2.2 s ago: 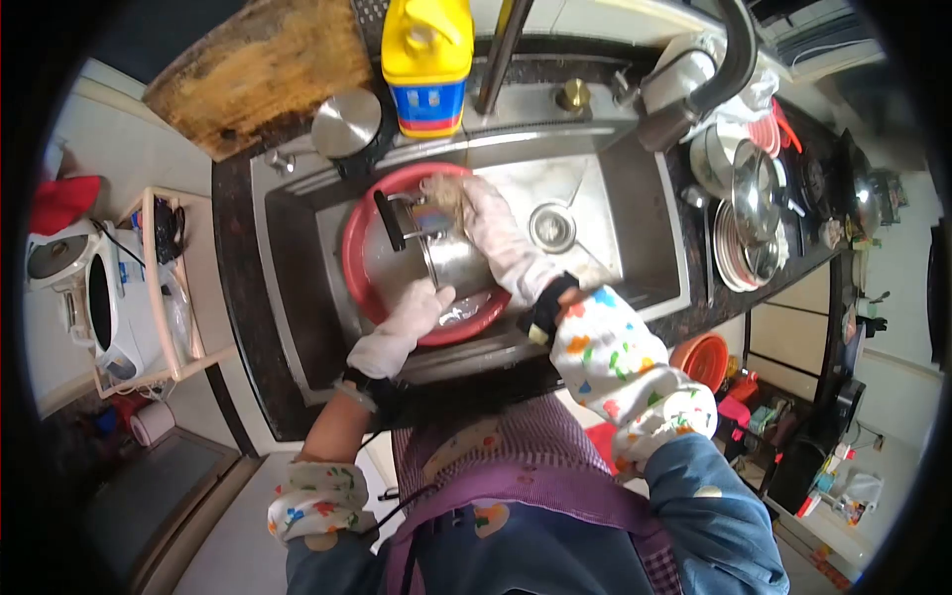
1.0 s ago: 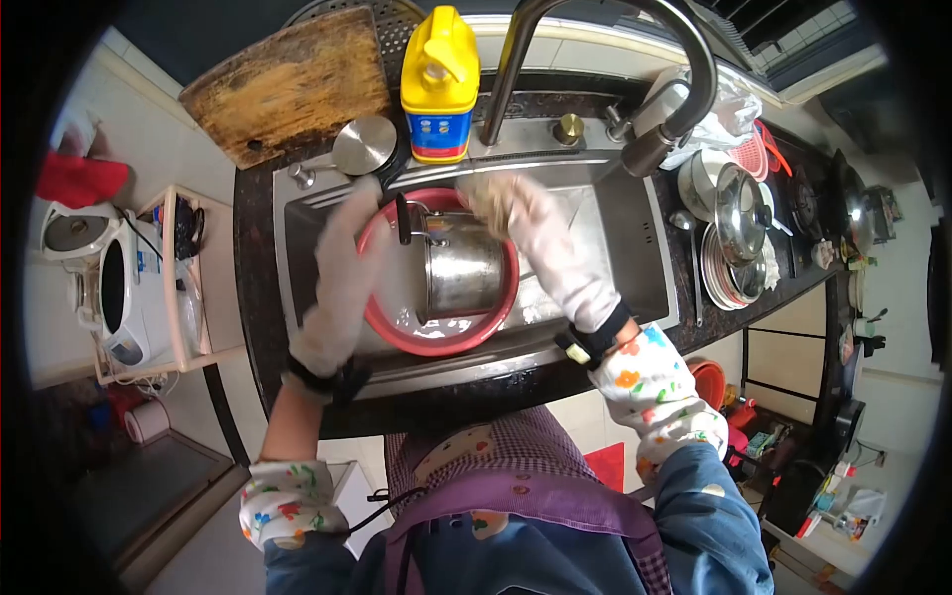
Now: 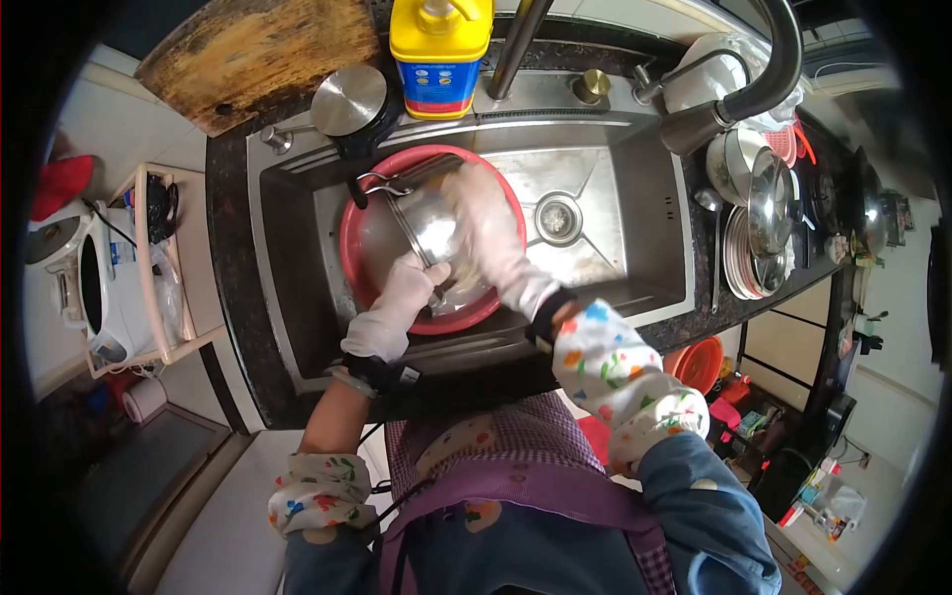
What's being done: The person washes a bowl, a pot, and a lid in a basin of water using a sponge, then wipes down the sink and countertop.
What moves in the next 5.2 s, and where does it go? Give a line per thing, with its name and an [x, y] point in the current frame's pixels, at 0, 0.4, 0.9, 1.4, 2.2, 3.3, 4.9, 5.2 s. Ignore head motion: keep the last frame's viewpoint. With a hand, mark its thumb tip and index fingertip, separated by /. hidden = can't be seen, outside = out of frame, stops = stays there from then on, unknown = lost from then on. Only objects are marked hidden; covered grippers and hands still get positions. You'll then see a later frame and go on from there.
steel pot with black handles: [439, 231] [425, 233] [375, 245] [388, 248] [422, 248] [423, 251] [616, 284] [626, 277]
beige fibrous scrubbing sponge: [458, 223] [480, 258] [455, 207] [496, 211] [497, 230] [525, 204] [649, 230] [544, 213]
left hand: [446, 266]/[450, 258] [379, 235]/[405, 248] [328, 312]/[299, 278] [356, 262]/[347, 245] [404, 308]/[348, 282] [362, 307]/[360, 281] [527, 270]/[513, 263] [550, 254]/[536, 261]
right hand: [462, 211]/[452, 192] [479, 192]/[465, 177] [459, 215]/[451, 210] [496, 220]/[470, 191] [498, 236]/[492, 209] [505, 181]/[482, 170] [645, 232]/[646, 228] [542, 242]/[540, 226]

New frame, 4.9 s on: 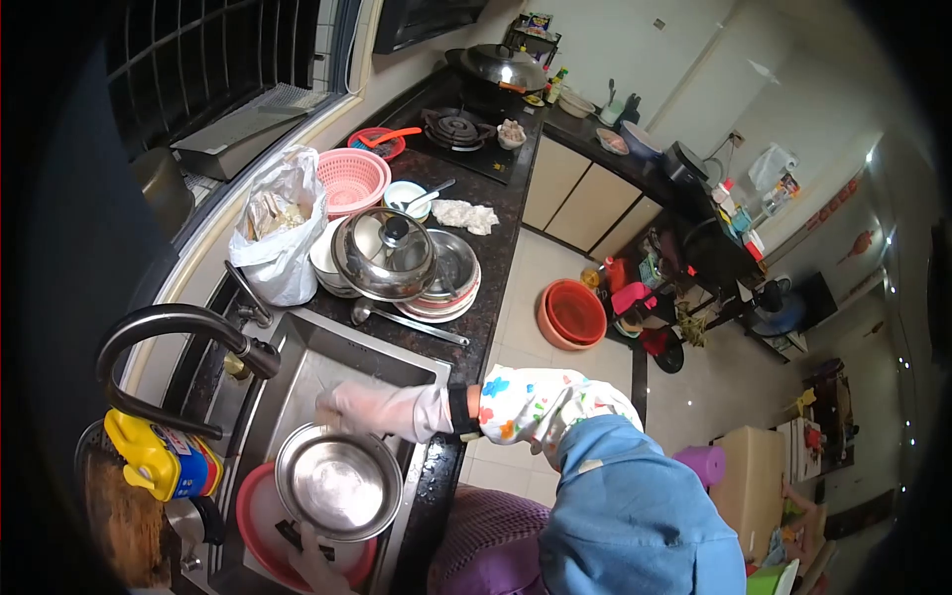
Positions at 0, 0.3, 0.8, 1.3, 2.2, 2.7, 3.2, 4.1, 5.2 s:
steel pot with black handles: [339, 480] [344, 465] [337, 470] [330, 479] [331, 482] [332, 479] [328, 481] [318, 481] [320, 480]
beige fibrous scrubbing sponge: [327, 418] [301, 468] [307, 477] [313, 487] [359, 446] [359, 441] [359, 435] [312, 503] [355, 512]
left hand: [309, 524]/[308, 523] [310, 500]/[317, 506] [306, 506]/[311, 507] [306, 506]/[314, 507] [318, 521]/[322, 518] [315, 514]/[317, 511] [310, 515]/[316, 514] [305, 520]/[314, 519] [297, 511]/[304, 510]
right hand: [325, 426]/[327, 418] [319, 481]/[310, 474] [325, 507]/[327, 504] [312, 494]/[311, 500] [367, 461]/[361, 458] [344, 479]/[351, 478] [378, 442]/[368, 441] [282, 507]/[284, 512] [363, 520]/[356, 514]

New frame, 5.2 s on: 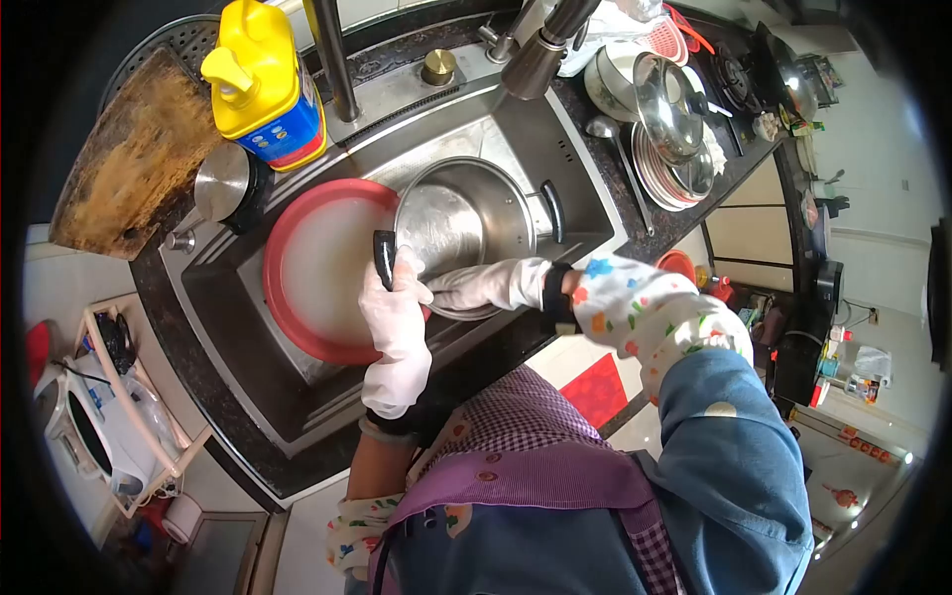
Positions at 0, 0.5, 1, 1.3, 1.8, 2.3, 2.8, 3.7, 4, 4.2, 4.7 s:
steel pot with black handles: [464, 238] [424, 240] [370, 280] [394, 268] [414, 251] [340, 300] [375, 281] [516, 286] [676, 249] [776, 224] [778, 164]
beige fibrous scrubbing sponge: [434, 295] [429, 308] [458, 277] [477, 257] [513, 220] [349, 263] [377, 272] [472, 304] [670, 333] [791, 272] hidden
left hand: [402, 253]/[407, 257] [349, 223]/[359, 242] [168, 249]/[188, 225] [222, 352]/[237, 332] [276, 358]/[285, 339] [260, 429]/[266, 412] [268, 434]/[272, 416] [290, 354]/[297, 338] [306, 332]/[309, 318] [325, 321]/[328, 308] [378, 317]/[385, 316]
right hand: [440, 310]/[430, 298] [462, 321]/[453, 309] [424, 248]/[411, 241] [460, 202]/[437, 209] [471, 192]/[454, 202] [330, 283]/[331, 273] [385, 267]/[384, 248] [521, 353]/[505, 324] [700, 353]/[701, 338] [787, 302]/[801, 277] [778, 165]/[783, 155]

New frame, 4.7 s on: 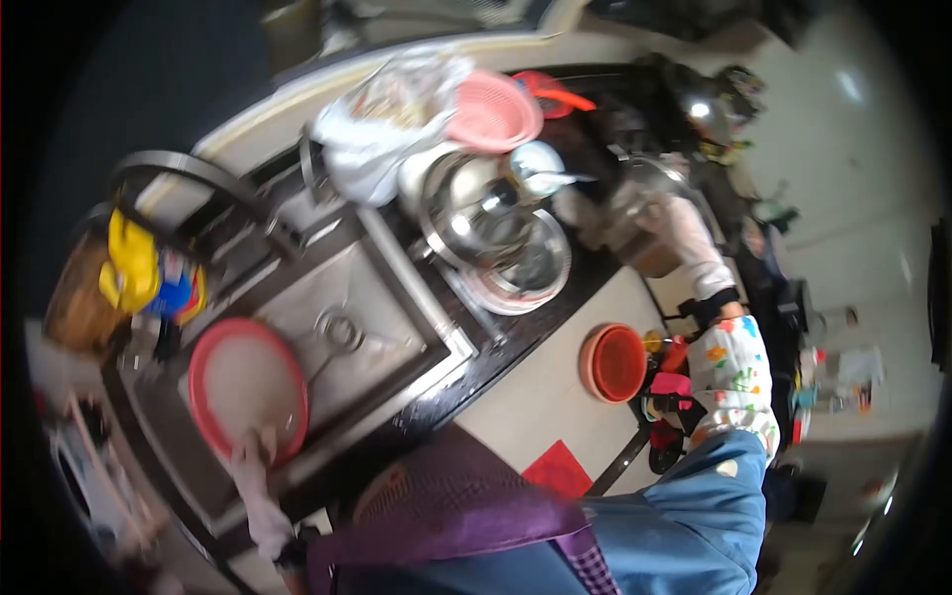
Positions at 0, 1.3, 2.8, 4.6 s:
steel pot with black handles: [654, 216] [531, 242] stops
beige fibrous scrubbing sponge: hidden [258, 399] [251, 365] [208, 396]
red plastic basin: [248, 393] [248, 393] [264, 385] [269, 376]
left hand: [249, 435]/[257, 434] [186, 510]/[177, 499] [225, 430]/[228, 431] [152, 427]/[130, 406]
right hand: [643, 221]/[651, 204] [265, 404]/[258, 397] [246, 368]/[253, 362] [205, 395]/[204, 389]

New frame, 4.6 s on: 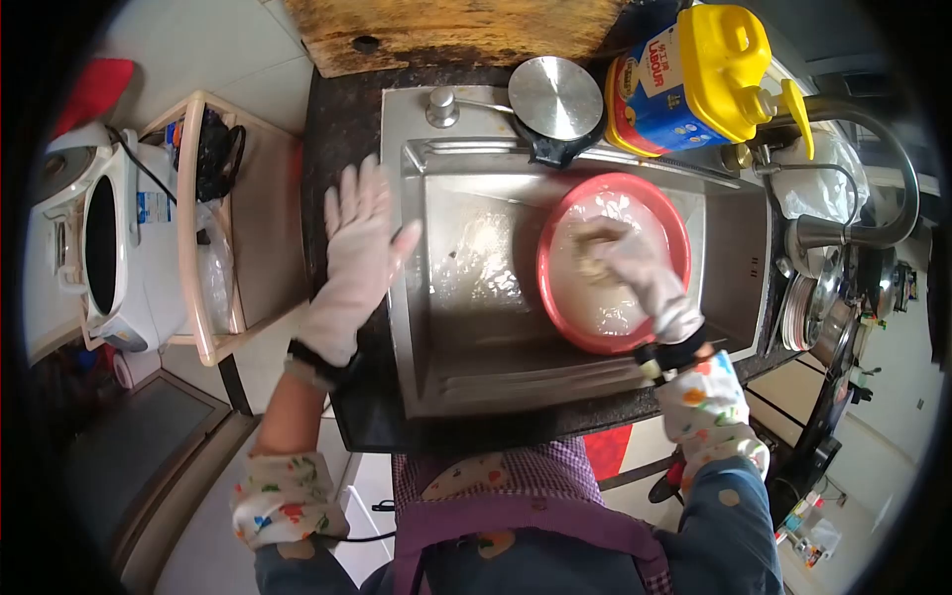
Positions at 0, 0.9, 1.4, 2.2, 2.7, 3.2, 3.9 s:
beige fibrous scrubbing sponge: [593, 253] [368, 174] [395, 339] [593, 262] [536, 195] [450, 255] [449, 293]
left hand: [411, 223]/[385, 169] [349, 219]/[358, 175] [390, 367]/[388, 334] [383, 262]/[381, 215] stops
right hand: [593, 249]/[584, 238] [370, 186]/[378, 173] [406, 348]/[400, 336] [589, 264]/[582, 259] [485, 178]/[483, 183] [441, 285]/[430, 272] [462, 327]/[461, 327]

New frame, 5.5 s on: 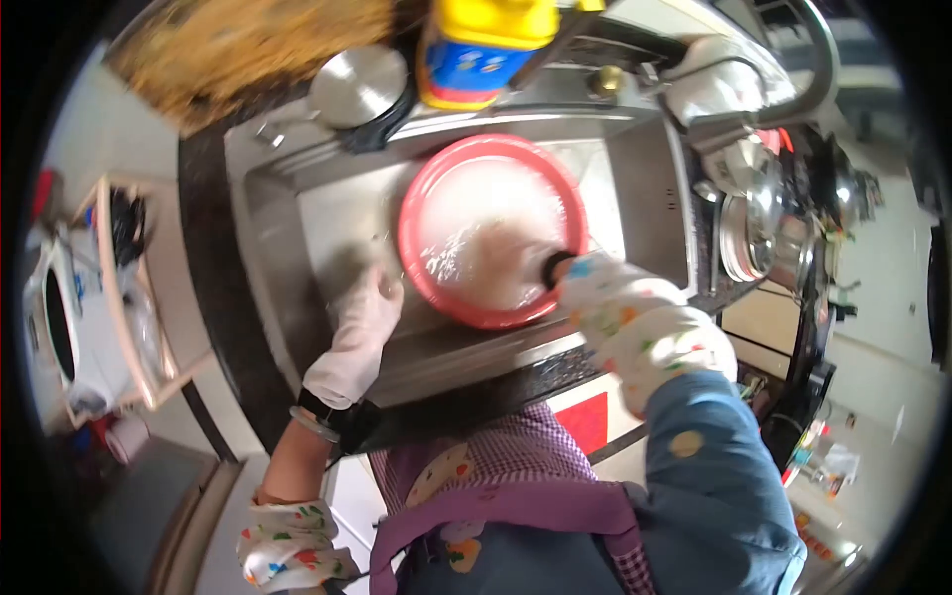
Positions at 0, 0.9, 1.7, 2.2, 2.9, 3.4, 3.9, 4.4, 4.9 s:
beige fibrous scrubbing sponge: [488, 256] [551, 126] [427, 144] [431, 139] [324, 176] [343, 178] [413, 152] [415, 182] [474, 152]
red plastic basin: [492, 231] [433, 256] [406, 268] [392, 271] [393, 269] [391, 271] [388, 271] [389, 271] [400, 265]
left hand: [386, 281]/[376, 263] [353, 318]/[353, 321] [344, 339]/[348, 337] [344, 341]/[348, 339] [341, 340]/[346, 340] [343, 338]/[343, 339] [340, 339]/[343, 340] [341, 335]/[347, 338] [336, 336]/[336, 336]
right hand: [521, 224]/[521, 218] [570, 129]/[564, 130] [459, 146]/[457, 144] [427, 154]/[420, 152] [352, 164]/[355, 156] [377, 159]/[359, 155] [419, 144]/[414, 140] [390, 200]/[377, 197] [496, 151]/[497, 145]

